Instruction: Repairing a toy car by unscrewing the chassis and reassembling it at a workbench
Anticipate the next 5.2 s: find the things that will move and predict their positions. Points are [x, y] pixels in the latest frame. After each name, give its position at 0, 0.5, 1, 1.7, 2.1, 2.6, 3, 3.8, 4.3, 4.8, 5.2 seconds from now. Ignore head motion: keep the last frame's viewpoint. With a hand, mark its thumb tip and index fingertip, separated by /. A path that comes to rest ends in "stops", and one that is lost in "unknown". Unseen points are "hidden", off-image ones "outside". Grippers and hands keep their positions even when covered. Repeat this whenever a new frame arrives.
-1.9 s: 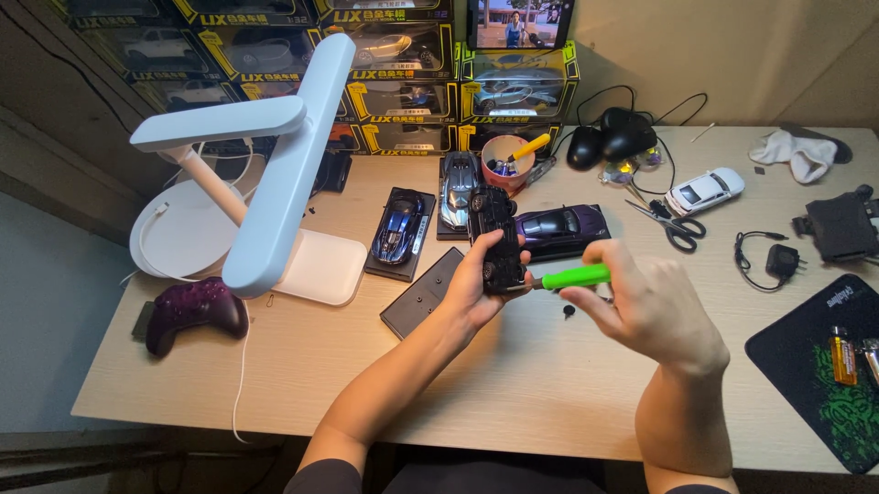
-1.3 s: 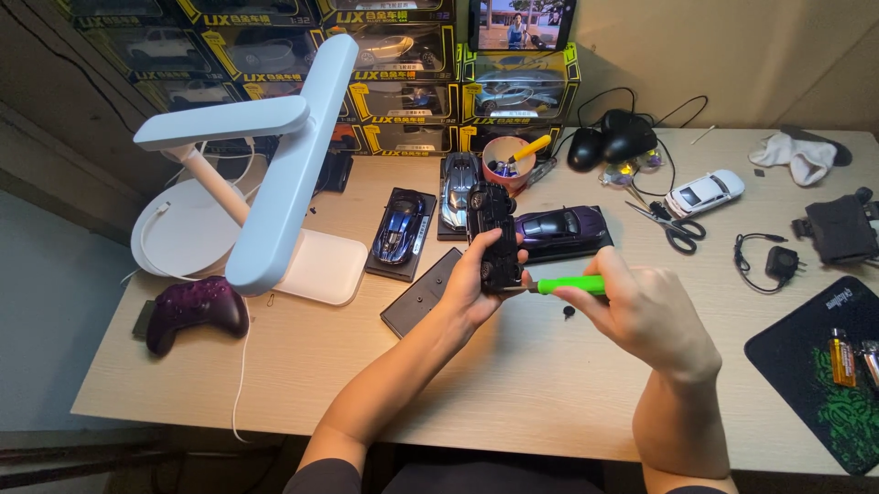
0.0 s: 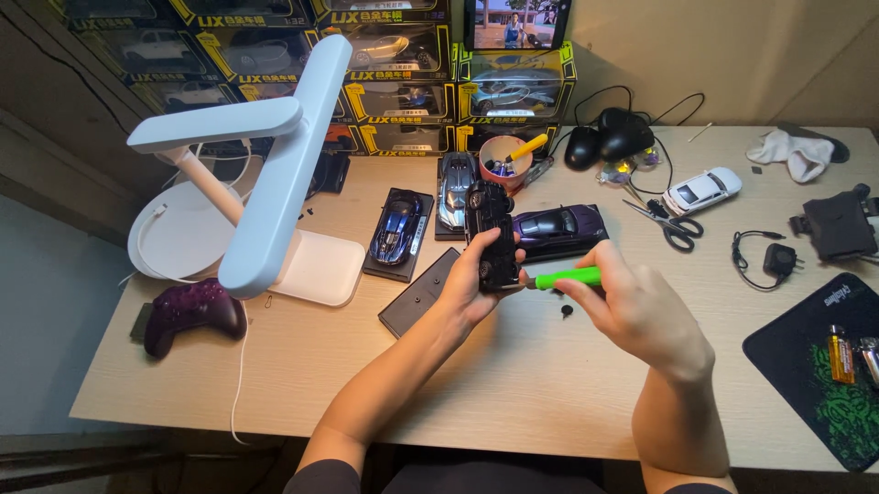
black toy car: [493, 239] [512, 247] [506, 329] [498, 324] [498, 325] [498, 322] [498, 323] [502, 327] stops
green-handled screwdriver: [552, 280] [665, 239] [593, 247] [552, 260] [545, 259] [542, 261] [537, 254] [545, 264] [544, 261] stops
left hand: [498, 228]/[518, 236] [504, 236]/[535, 246] [485, 305]/[529, 322] [482, 297]/[516, 309] [482, 296]/[517, 307] [498, 314]/[500, 297] [501, 317]/[502, 298] [504, 318]/[507, 295] [503, 317]/[505, 297] [504, 317]/[504, 297] [510, 322]/[511, 298]
right hand: [567, 282]/[582, 268] [670, 229]/[686, 232] [594, 253]/[609, 235] [564, 265]/[563, 251] [552, 262]/[551, 247] [554, 263]/[564, 251] [540, 254]/[555, 242] [557, 253]/[572, 252] [552, 243]/[577, 244] [544, 248]/[571, 245] [543, 241]/[560, 227]

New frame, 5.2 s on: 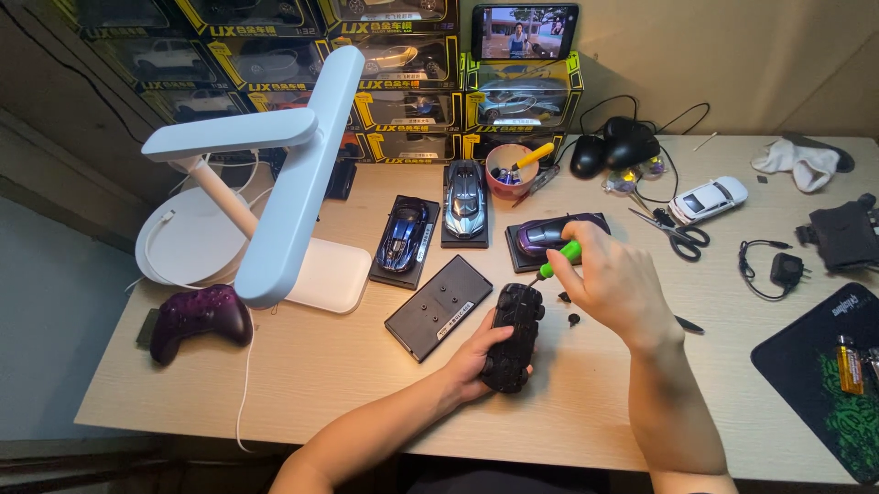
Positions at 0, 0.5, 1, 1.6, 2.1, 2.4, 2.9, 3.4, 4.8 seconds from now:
right hand: [552, 251]/[569, 237] [556, 262]/[582, 259] [556, 258]/[578, 251] [554, 255]/[582, 260] [558, 271]/[570, 249] [551, 272]/[564, 254] [556, 272]/[559, 259] [545, 275]/[570, 264] [549, 285]/[558, 260]

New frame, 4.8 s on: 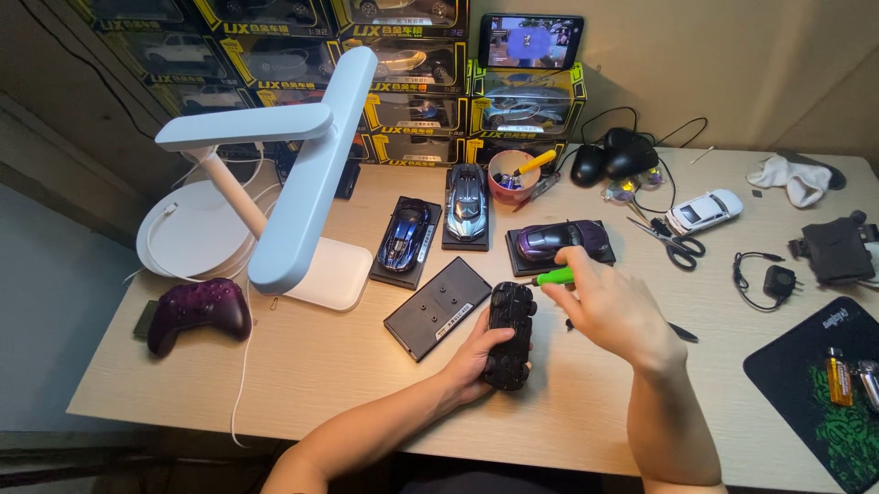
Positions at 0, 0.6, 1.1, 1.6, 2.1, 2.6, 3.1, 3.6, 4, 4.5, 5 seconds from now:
right hand: [551, 288]/[560, 264] [562, 285]/[568, 273] [557, 276]/[582, 271] [559, 270]/[586, 267] [553, 276]/[585, 278] [553, 281]/[578, 275] [563, 274]/[575, 262] [555, 267]/[587, 271] [567, 278]/[569, 267] [556, 292]/[560, 265] [550, 275]/[577, 271]

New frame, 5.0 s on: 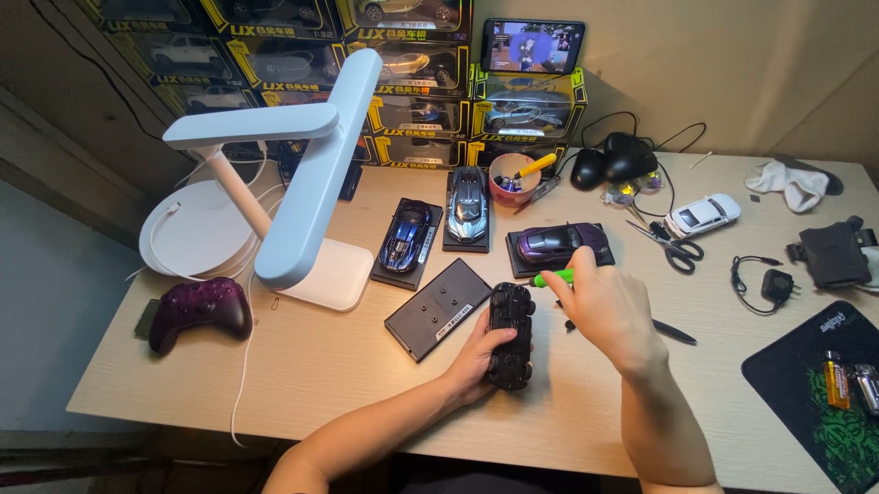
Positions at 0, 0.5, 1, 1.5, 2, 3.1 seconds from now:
right hand: [549, 277]/[576, 273] [560, 282]/[571, 269] [554, 270]/[580, 270] [556, 275]/[587, 278] [566, 284]/[584, 273] [565, 287]/[578, 273]

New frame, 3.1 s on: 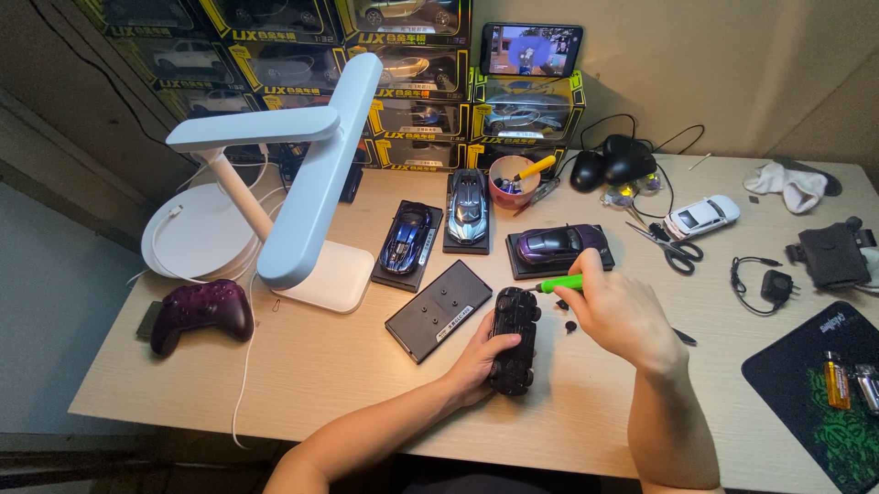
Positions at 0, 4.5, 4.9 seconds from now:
left hand: [521, 341]/[513, 307] [490, 306]/[525, 317] [484, 303]/[522, 316]

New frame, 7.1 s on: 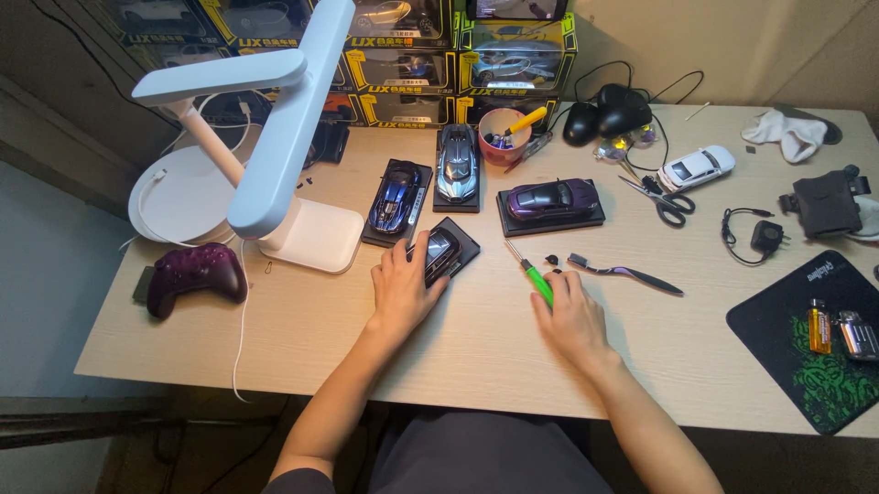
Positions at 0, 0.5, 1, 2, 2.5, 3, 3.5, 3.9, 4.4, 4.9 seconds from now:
black toy car: [429, 259] [431, 257] [435, 254] [433, 257] [440, 242] [442, 241] [440, 243] [443, 248] [434, 244] [436, 244]
black rectangular display base: [441, 257] [441, 257] [441, 257] [441, 257] [465, 248] [465, 244] [464, 246] [469, 245] [460, 250] [459, 250]
left hand: [446, 284]/[423, 233] [444, 292]/[418, 238] [446, 287]/[425, 240] [445, 289]/[423, 236] [471, 264]/[443, 219] [466, 252]/[446, 226] [444, 235]/[443, 227] [432, 227]/[447, 218] [427, 224]/[438, 213] [434, 230]/[435, 219]
right hand: [535, 298]/[546, 280] [533, 298]/[550, 274] [747, 486]/[540, 465] [529, 367]/[525, 369] [469, 265]/[475, 235] [461, 273]/[477, 227] [448, 289]/[474, 236] [461, 277]/[479, 231] [453, 285]/[472, 236] [451, 286]/[469, 234]

